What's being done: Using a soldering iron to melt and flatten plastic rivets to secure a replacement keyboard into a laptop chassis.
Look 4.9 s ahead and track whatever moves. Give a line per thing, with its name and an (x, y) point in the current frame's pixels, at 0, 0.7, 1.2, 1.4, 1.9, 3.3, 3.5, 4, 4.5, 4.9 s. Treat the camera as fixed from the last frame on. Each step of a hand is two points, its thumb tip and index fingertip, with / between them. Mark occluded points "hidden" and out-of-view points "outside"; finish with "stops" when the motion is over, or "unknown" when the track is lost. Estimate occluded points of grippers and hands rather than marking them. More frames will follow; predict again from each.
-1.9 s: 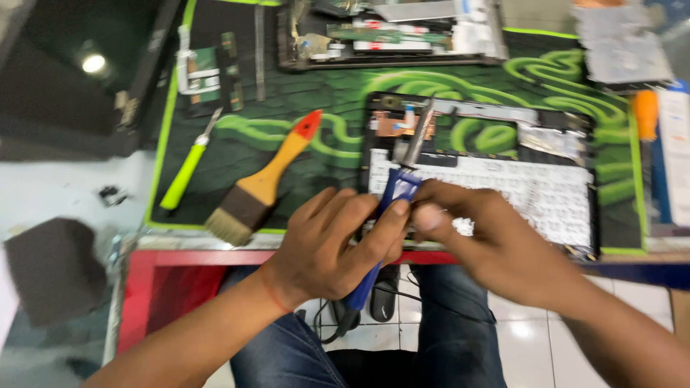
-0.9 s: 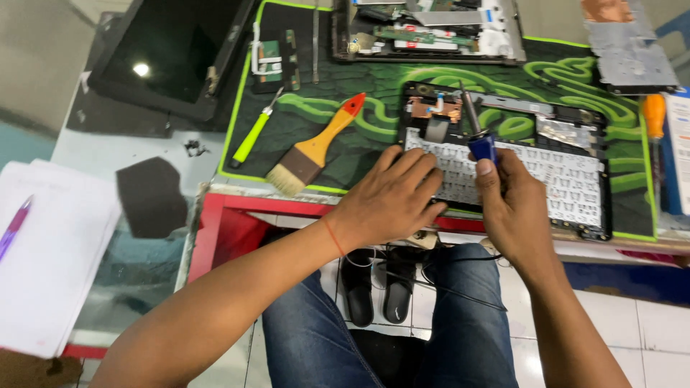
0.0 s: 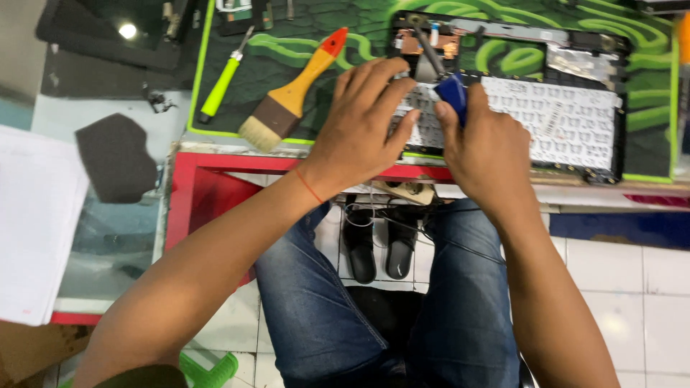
blue soldering iron: (451, 93) (448, 83) (444, 81) (445, 80) (446, 82) (510, 86) (519, 89) (537, 85) stops
left hand: (416, 111)/(413, 86) (416, 114)/(411, 94) (419, 116)/(413, 93) (418, 115)/(415, 87) (417, 117)/(414, 91) (393, 96)/(396, 73) (383, 101)/(399, 81) (396, 111)/(390, 112) (392, 99)/(380, 23) (396, 97)/(388, 60)
right hand: (439, 105)/(468, 107) (443, 99)/(454, 106) (437, 98)/(454, 105) (438, 98)/(453, 105) (439, 97)/(455, 106) (501, 102)/(526, 92) (508, 107)/(537, 97) (527, 103)/(561, 99) (528, 100)/(564, 102) (529, 101)/(564, 105)

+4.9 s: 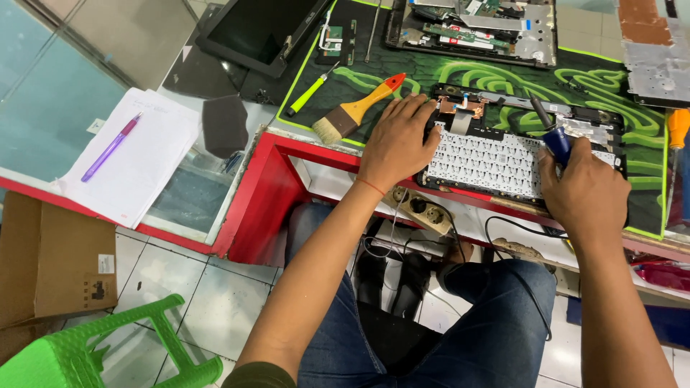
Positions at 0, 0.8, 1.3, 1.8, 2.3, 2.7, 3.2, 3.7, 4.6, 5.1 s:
blue soldering iron: (556, 142) (547, 141) (541, 139) (535, 137) hidden hidden hidden (640, 159) hidden hidden
left hand: (437, 128)/(436, 102) (510, 55)/(499, 55) (639, 90)/(654, 88) (616, 82)/(631, 71) (688, 149)/outside outside outside/(689, 138) (603, 210)/(663, 176) unknown
right hand: (545, 155)/(574, 164) (538, 156)/(561, 163) (535, 159)/(553, 157) (531, 156)/(549, 154) (527, 168)/(520, 181) (512, 167)/(510, 184) (541, 163)/(533, 169) (615, 221)/(617, 185) outside outside

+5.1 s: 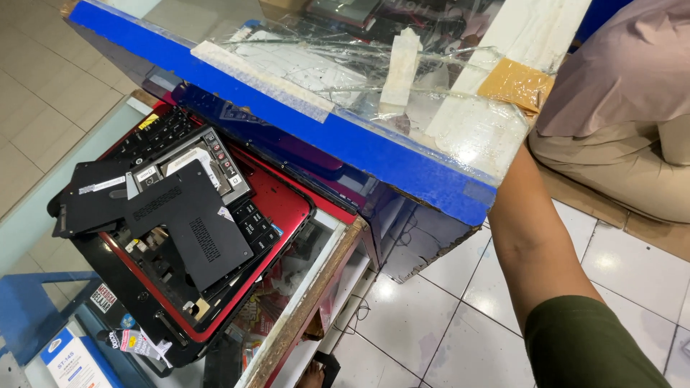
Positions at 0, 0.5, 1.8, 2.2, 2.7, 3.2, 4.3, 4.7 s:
right hand: (424, 84)/(429, 64) (489, 88)/(492, 69) outside outside outside outside outside outside

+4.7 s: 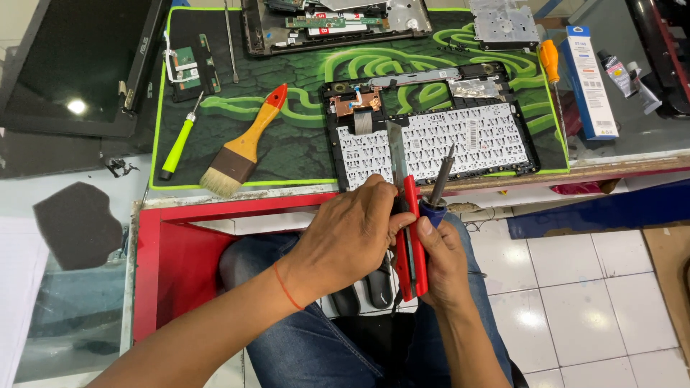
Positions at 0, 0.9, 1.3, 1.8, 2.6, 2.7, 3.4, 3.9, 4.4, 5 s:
blue soldering iron: (432, 212) (431, 217) (411, 216) (408, 213) (408, 229) (408, 231) (413, 236) (409, 235) (411, 230) (412, 221)
red utility knife: (409, 228) (421, 231) (392, 219) (349, 151) (344, 161) (361, 172) (353, 170) (343, 167) (347, 166) (341, 165)
left hand: (411, 215)/(393, 205) (407, 209)/(405, 230) (404, 202)/(389, 192) (353, 165)/(351, 149) (352, 170)/(335, 178) (364, 184)/(346, 188) (358, 180)/(338, 186) (351, 175)/(332, 183) (345, 177)/(324, 190) (351, 172)/(327, 187)
right hand: (424, 220)/(408, 235) (431, 224)/(424, 244) (395, 227)/(391, 233) (409, 224)/(383, 219) (411, 236)/(415, 245) (410, 238)/(412, 246) (416, 243)/(412, 249) (400, 246)/(415, 246) (393, 240)/(421, 242) (408, 235)/(427, 231)

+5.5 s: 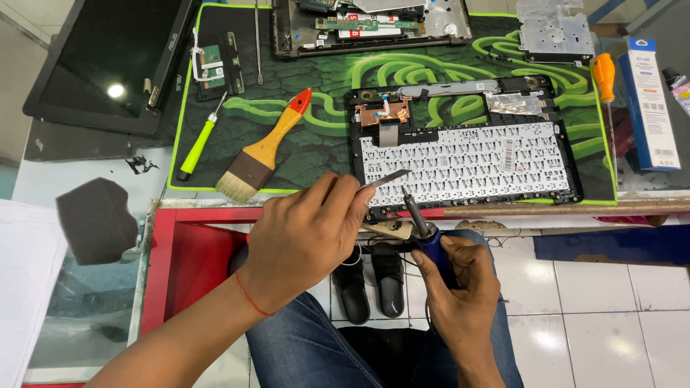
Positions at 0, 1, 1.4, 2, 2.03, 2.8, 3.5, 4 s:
blue soldering iron: (429, 244) (433, 244) (541, 230) outside outside outside (547, 245) (565, 233)
red utility knife: (363, 190) (348, 187) (331, 152) (316, 129) (317, 128) (289, 161) stops
blue and white carton: (651, 106) (651, 106) (651, 106) (651, 106) (651, 106) (679, 109) (478, 196) (479, 213)
left hand: (371, 193)/(347, 205) (361, 185)/(341, 193) (341, 156)/(332, 135) (322, 142)/(300, 137) (323, 141)/(299, 131) (404, 154)/(399, 142) (451, 209)/(451, 132) (438, 216)/(431, 187)
right hand: (419, 258)/(449, 265) (419, 259)/(447, 256) (511, 233)/(560, 220) (642, 161)/outside (640, 159)/outside outside (518, 261)/(496, 236) (539, 240)/(527, 221)

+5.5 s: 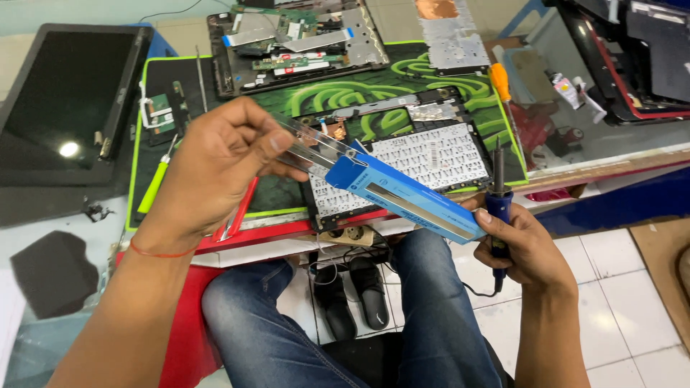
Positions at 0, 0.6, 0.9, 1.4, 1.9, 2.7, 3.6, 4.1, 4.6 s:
blue soldering iron: (498, 204) (572, 176) (611, 143) (493, 169) (402, 195) (405, 197) (396, 188) (552, 114) (526, 148)
blue and white carton: (408, 199) (474, 157) (561, 99) (550, 101) stops
clear plastic sleeve: (307, 148) (293, 116) (297, 121) (350, 188) (357, 207) (388, 151) (383, 155) (522, 121) (517, 105)
thin metal tweezers: (304, 153) (290, 114) (290, 116) (340, 180) (356, 200) (382, 157) (360, 158) (369, 159) (390, 165)
left hand: (289, 138)/(285, 141) (243, 105)/(244, 114) (244, 105)/(242, 116) (298, 143)/(293, 148) (337, 175)/(309, 126) (360, 206)/(357, 180) (353, 209)/(351, 204) (354, 201)/(354, 203) (375, 208)/(374, 203)
right hand: (478, 214)/(460, 216) (544, 178)/(531, 178) (581, 133)/(597, 142) (459, 170)/(450, 176) (369, 207)/(370, 206) (369, 192)/(387, 202) (365, 184)/(381, 190) (533, 120)/(536, 125) (491, 138)/(483, 152)

